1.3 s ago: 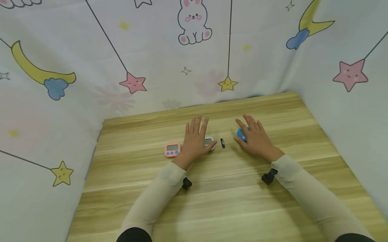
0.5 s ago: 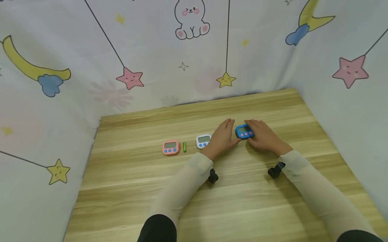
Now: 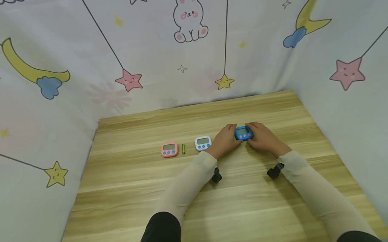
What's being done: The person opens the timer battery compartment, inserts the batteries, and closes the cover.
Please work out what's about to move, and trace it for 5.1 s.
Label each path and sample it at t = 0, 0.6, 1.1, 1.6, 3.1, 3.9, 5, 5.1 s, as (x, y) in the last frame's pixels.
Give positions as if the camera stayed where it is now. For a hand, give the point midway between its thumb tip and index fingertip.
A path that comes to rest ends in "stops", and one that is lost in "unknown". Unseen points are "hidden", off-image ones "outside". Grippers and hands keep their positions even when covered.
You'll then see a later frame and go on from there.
blue digital timer: (243, 133) (243, 132) (243, 131) (241, 130) (223, 134) stops
left hand: (235, 132) (236, 131) (236, 131) (233, 130) (216, 136) stops
right hand: (242, 131) (241, 130) (241, 130) (239, 129) (225, 134) (225, 136) stops

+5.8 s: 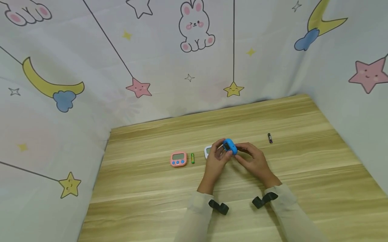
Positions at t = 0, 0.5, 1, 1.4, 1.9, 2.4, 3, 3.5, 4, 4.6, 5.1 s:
blue digital timer: (230, 147) (227, 149) (226, 148) (225, 149) (225, 149) (227, 147) (226, 150) (226, 154) (224, 153) (223, 155) (221, 155)
left hand: (224, 144) (221, 146) (219, 146) (219, 145) (220, 146) (221, 145) (219, 148) (217, 146) (217, 145) (217, 147) (215, 147)
right hand: (231, 151) (229, 153) (229, 152) (229, 154) (229, 154) (231, 144) (226, 142) (227, 146) (224, 145) (220, 148) (220, 148)

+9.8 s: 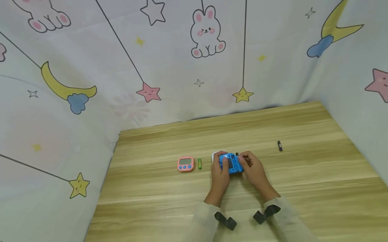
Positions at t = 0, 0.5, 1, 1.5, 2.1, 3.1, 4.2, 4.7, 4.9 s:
blue battery cover: (240, 163) (254, 162) (255, 164) (255, 163) (256, 160) stops
black battery: (279, 146) (279, 146) (279, 146) (279, 146) hidden (284, 144) (248, 152) (236, 158) (236, 158)
right hand: (235, 156) (248, 155) (249, 157) (249, 158) (269, 148) (280, 143) (245, 153) (235, 159) (234, 159)

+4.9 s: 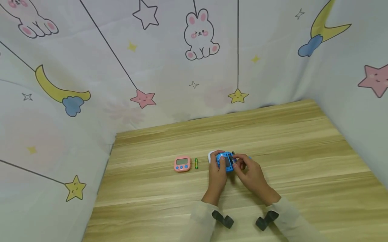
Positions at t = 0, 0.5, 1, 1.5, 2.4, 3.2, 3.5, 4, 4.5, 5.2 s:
right hand: (229, 160) (228, 161) (228, 162) (229, 161) (229, 161) (230, 159) (230, 160) (240, 158) (246, 159) (245, 160)

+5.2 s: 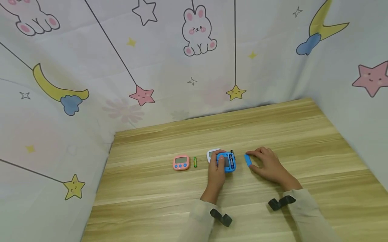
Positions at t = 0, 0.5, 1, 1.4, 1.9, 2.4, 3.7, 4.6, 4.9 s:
blue battery cover: (248, 160) (249, 162) (246, 159) (245, 159) (240, 159) (238, 162) (236, 163) stops
right hand: (244, 159) (244, 161) (242, 158) (243, 158) (238, 158) (235, 163) (233, 164) (231, 159) (230, 158)

